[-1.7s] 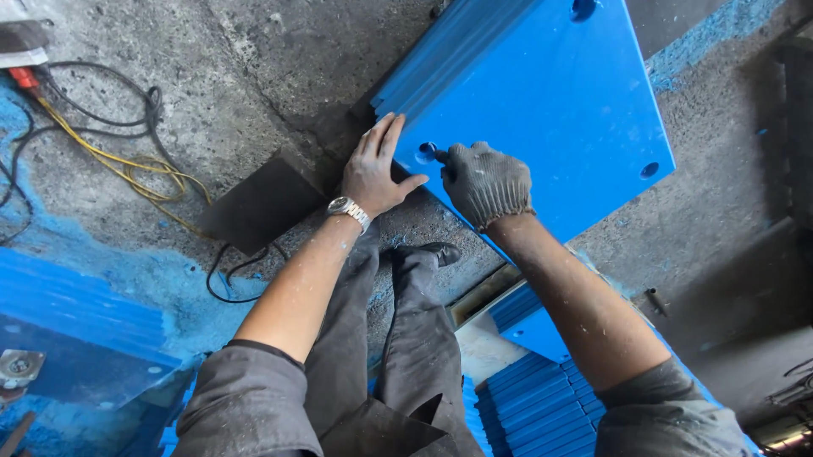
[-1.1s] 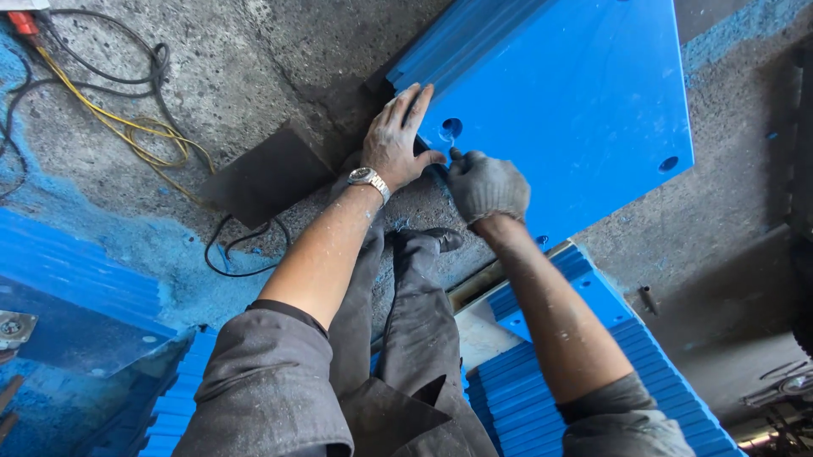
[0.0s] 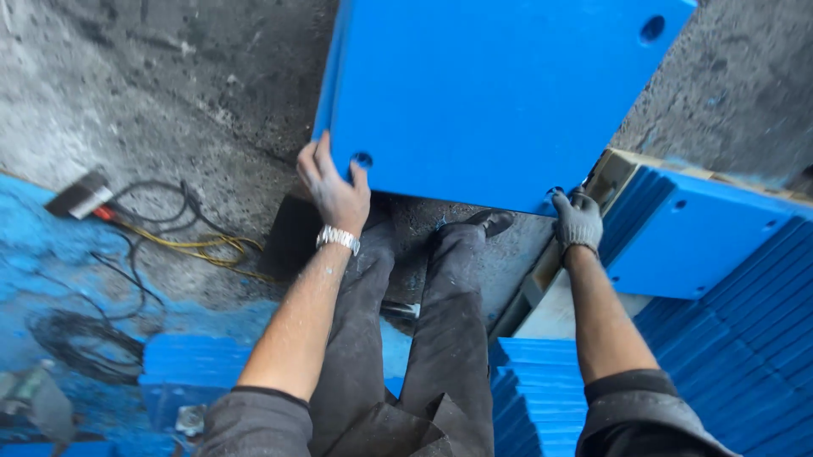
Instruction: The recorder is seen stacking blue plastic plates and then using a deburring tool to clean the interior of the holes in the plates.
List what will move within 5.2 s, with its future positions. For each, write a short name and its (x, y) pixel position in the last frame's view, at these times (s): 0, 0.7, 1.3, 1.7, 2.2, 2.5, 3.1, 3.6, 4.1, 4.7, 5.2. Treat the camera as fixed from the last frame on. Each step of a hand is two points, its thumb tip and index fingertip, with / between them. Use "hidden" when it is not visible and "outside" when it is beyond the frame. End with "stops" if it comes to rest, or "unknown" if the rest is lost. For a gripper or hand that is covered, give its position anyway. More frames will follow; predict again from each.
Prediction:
blue plastic plate with corner holes: (493, 76) (520, 228) (638, 260) (670, 257) (680, 258) (687, 269) stops
hand deburring tool: (578, 192) (540, 294) (631, 314) (632, 303) (656, 304) (607, 297) (568, 263) (551, 205) (534, 221) (533, 206) (641, 69)
left hand: (357, 164)/(324, 133) (405, 209)/(410, 197) (551, 234)/(532, 229) (612, 247)/(577, 237) (623, 257)/(596, 240) (601, 271)/(583, 264) (507, 225)/(520, 191) (458, 216)/(499, 149) (453, 209)/(496, 150) (453, 205)/(486, 144) (462, 100)/(473, 51)
right hand: (560, 196)/(583, 205) (533, 294)/(542, 288) (624, 313)/(624, 313) (635, 295)/(619, 303) (662, 295)/(644, 299) (595, 292)/(610, 290) (569, 271)/(570, 254) (554, 216)/(548, 205) (532, 224)/(531, 223) (535, 210)/(539, 211) (648, 76)/(650, 67)

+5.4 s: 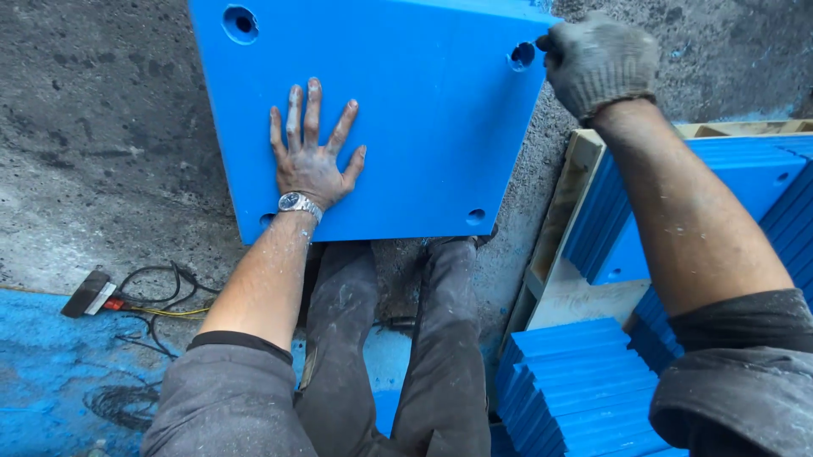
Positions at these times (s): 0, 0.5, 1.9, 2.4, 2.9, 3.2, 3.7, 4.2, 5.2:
blue plastic plate with corner holes: (379, 127) (379, 127) (379, 127) (379, 127) (379, 127) (379, 127) (379, 127) (379, 127) (391, 162)
hand deburring tool: (544, 43) (524, 69) (251, 7) (249, 54) (247, 103) (279, 228) (286, 218) (264, 224) (544, 187)
left hand: (362, 145)/(354, 99) (361, 149)/(354, 104) (274, 156)/(229, 146) (281, 156)/(237, 144) (276, 153)/(245, 141) (307, 241)/(235, 202) (312, 235)/(238, 201) (311, 235)/(235, 203) (354, 283)/(330, 287)
right hand: (549, 48)/(558, 42) (508, 68)/(520, 80) (246, 4)/outside (233, 30)/(260, 18) (239, 117)/(282, 103) (283, 235)/(289, 222) (289, 229)/(303, 216) (256, 225)/(278, 217) (524, 197)/(545, 186)

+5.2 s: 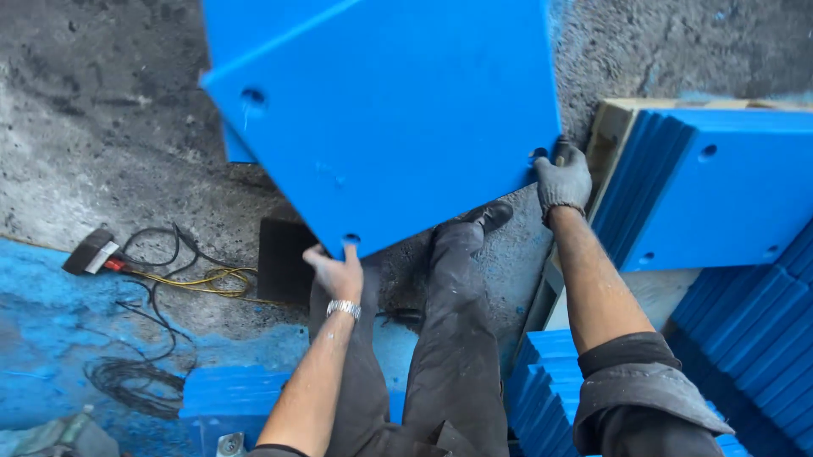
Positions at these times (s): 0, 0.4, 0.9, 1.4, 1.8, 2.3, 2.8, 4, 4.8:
blue plastic plate with corner holes: (394, 108) (464, 193) (635, 235) (734, 220) (755, 215) (696, 206) (728, 209) (753, 213) (747, 202)
hand deburring tool: (563, 147) (558, 247) (664, 301) (716, 265) (744, 254) (726, 273) (743, 278) (709, 281) (505, 159)
left hand: (348, 241)/(323, 245) (322, 240)/(327, 221) (494, 234)/(489, 229) (618, 220)/(576, 214) (666, 233)/(608, 221) (661, 238)/(624, 221) (549, 230)/(531, 229) (678, 180)/(680, 142) (406, 188)/(405, 103)
right hand: (539, 158)/(564, 149) (541, 255)/(555, 253) (647, 302)/(647, 308) (708, 264)/(736, 266) (731, 253)/(760, 259) (723, 257)/(721, 264) (739, 268)/(732, 271) (705, 270)/(702, 278) (504, 163)/(514, 165)

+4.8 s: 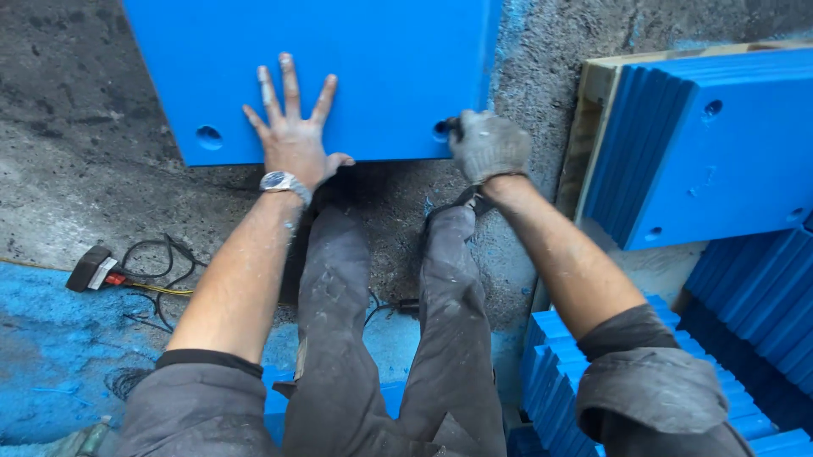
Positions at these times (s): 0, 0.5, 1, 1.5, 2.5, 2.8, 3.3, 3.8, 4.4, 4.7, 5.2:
hand deburring tool: (452, 126) (434, 145) (423, 148) (202, 147) (193, 140) (215, 173) (424, 134) (427, 127) (432, 120) (437, 148) (438, 126)
left hand: (354, 169)/(334, 77) (349, 162)/(331, 73) (330, 157)/(299, 82) (245, 164)/(175, 137) (252, 159)/(182, 128) (245, 158)/(176, 127) (315, 139)/(244, 57) (334, 132)/(261, 50) (337, 136)/(264, 54) (333, 137)/(261, 55) (329, 132)/(262, 52)
right hand: (451, 130)/(464, 131) (428, 146)/(440, 162) (416, 150)/(434, 159) (205, 159)/(212, 146) (180, 140)/(209, 139) (205, 164)/(239, 156) (418, 141)/(437, 136) (429, 133)/(440, 126) (426, 118)/(449, 120) (431, 144)/(454, 154) (430, 122)/(452, 142)

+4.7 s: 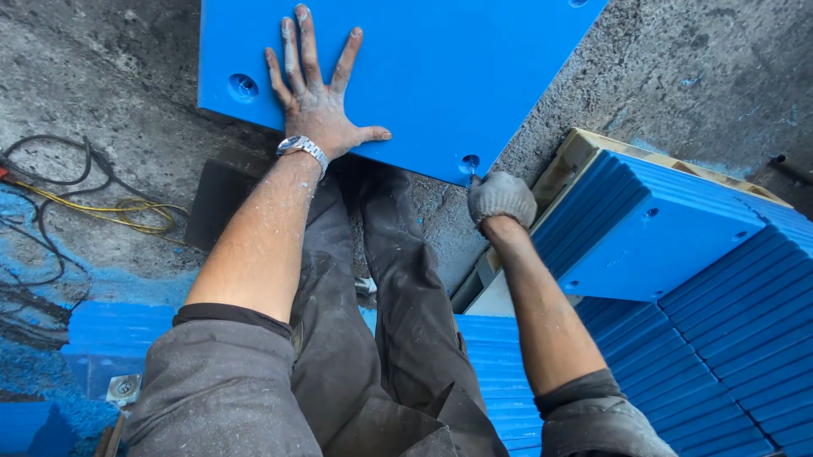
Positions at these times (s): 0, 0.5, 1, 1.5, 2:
hand deburring tool: (474, 180) (490, 167) outside outside outside
left hand: (388, 137)/(357, 33) (391, 134)/(358, 31) (390, 51)/outside (383, 43)/outside (380, 39)/outside
right hand: (472, 176)/(485, 189) (488, 164)/(493, 183) (610, 1)/outside outside/(626, 2) outside

